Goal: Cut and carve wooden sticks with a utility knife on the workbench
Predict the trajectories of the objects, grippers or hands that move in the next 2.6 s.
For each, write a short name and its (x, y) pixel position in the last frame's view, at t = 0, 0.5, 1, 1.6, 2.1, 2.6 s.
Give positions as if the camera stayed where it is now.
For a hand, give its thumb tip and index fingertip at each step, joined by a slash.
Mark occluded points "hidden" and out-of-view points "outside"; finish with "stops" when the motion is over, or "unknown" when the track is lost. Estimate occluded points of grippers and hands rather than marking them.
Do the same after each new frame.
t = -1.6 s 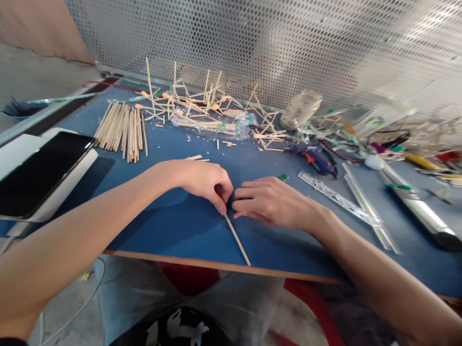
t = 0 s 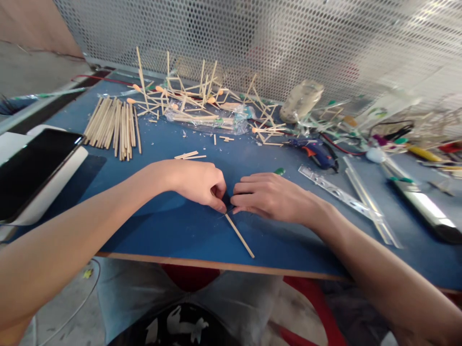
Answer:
left hand: (226, 211)/(213, 208) (224, 214)/(209, 205) (224, 214)/(215, 205) (225, 214)/(217, 202) (235, 205)/(229, 197) (231, 210)/(226, 202)

